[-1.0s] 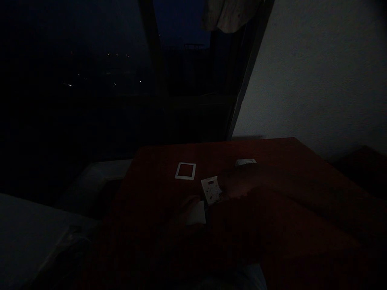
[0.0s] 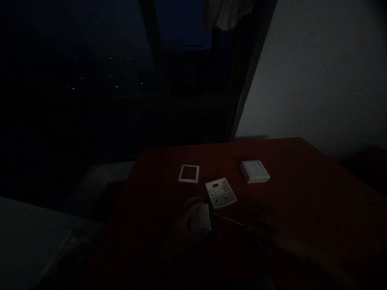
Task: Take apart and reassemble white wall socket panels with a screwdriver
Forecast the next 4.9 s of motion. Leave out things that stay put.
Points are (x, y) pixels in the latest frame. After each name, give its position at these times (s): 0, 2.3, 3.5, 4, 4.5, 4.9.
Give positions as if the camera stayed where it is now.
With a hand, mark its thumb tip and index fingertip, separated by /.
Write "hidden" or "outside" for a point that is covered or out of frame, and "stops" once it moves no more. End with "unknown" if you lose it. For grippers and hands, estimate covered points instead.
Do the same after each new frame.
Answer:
green-handled screwdriver: (246, 226) (233, 214) (233, 225) (235, 227) (233, 232) (231, 235)
white switch rocker cover: (205, 217) (193, 177) stops
right hand: (248, 224)/(248, 236) (233, 212)/(233, 221) (238, 227)/(220, 225) (243, 232)/(226, 228) unknown

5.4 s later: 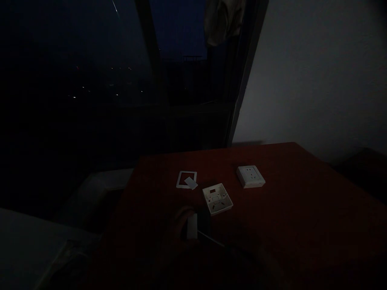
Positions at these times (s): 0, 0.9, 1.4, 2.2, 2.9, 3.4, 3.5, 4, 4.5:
green-handled screwdriver: (229, 248) (240, 235) (240, 205) (230, 200) (231, 204) (229, 204) (229, 205) (227, 206) (227, 207)
dark square switch panel: (198, 226) (198, 227) (199, 228) (209, 204) (213, 203) (211, 206) stops
white socket back box: (217, 199) (217, 199) (217, 199) (218, 197) (216, 206) (214, 210) stops
white switch rocker cover: (192, 226) (183, 178) stops
left hand: (194, 241)/(195, 212) (185, 192)/(187, 179) (197, 249)/(199, 213) (211, 218)/(207, 191) (215, 214)/(215, 190) (211, 208)/(212, 190) (214, 212)/(214, 191) (217, 220)/(216, 195) (217, 220)/(217, 196)
right hand: (233, 250)/(227, 247) (245, 237)/(240, 233) (241, 211)/(239, 206) (228, 205)/(225, 201) (229, 211)/(225, 209) (229, 214)/(224, 207) (229, 214)/(224, 207) (225, 219)/(223, 208) (225, 219)/(223, 208)

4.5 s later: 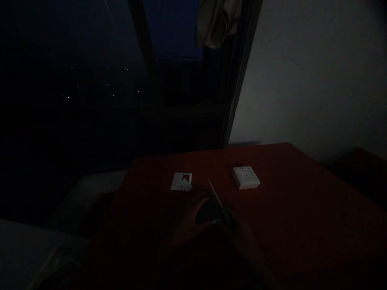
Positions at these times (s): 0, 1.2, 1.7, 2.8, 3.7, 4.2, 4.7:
green-handled screwdriver: (223, 209) (223, 208) (229, 207) (229, 207) (228, 208) (228, 208) (233, 204)
left hand: (212, 223)/(212, 198) (207, 225)/(203, 198) (186, 212)/(187, 196) (201, 203)/(205, 201) (213, 204)/(215, 205) (213, 207)/(215, 206) (207, 228)/(203, 197)
right hand: (220, 222)/(219, 210) (221, 221)/(219, 210) (226, 217)/(225, 210) stops

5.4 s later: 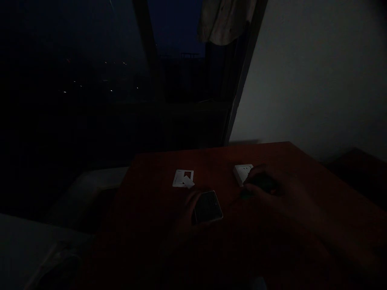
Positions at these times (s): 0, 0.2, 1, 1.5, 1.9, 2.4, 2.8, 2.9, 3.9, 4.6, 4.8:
green-handled screwdriver: (244, 193) (239, 192) (232, 191) (225, 187) stops
right hand: (249, 185)/(250, 179) (243, 184)/(243, 180) (232, 185)/(235, 180) (224, 183)/(223, 173) (224, 183)/(223, 176) (225, 181)/(225, 175) (226, 183)/(222, 176) (226, 185)/(220, 176) (222, 178)/(221, 169) (223, 179)/(222, 168) (227, 184)/(215, 172)

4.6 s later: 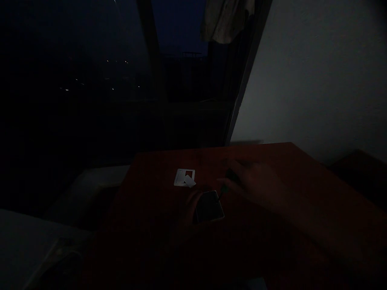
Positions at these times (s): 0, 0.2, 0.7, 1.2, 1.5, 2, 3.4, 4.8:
right hand: (225, 178)/(223, 168) (228, 183)/(217, 171) (223, 181)/(220, 174) (222, 178)/(223, 175) (221, 180)/(221, 177) (222, 179)/(223, 172) (219, 178)/(219, 168) (219, 180)/(227, 173)

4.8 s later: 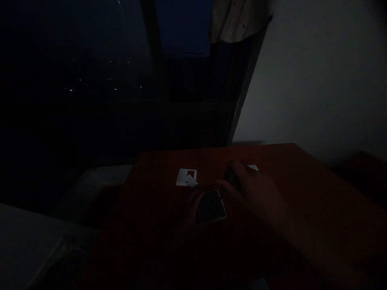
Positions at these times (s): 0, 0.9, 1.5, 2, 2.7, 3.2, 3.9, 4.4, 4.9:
green-handled screwdriver: (227, 182) (245, 205) (247, 210) (247, 211) (235, 198) (226, 192) (226, 193) (223, 193) (209, 194)
left hand: (214, 221)/(207, 192) (161, 189)/(162, 192) (197, 204)/(200, 203) (199, 207)/(203, 207) (198, 207)/(199, 197) (204, 218)/(201, 194) stops
right hand: (221, 180)/(230, 174) (261, 192)/(262, 194) (262, 195)/(264, 196) (262, 195)/(264, 197) (248, 186)/(251, 184) (231, 183)/(235, 177) (231, 184)/(235, 179) (225, 187)/(227, 178) (208, 197)/(201, 188)

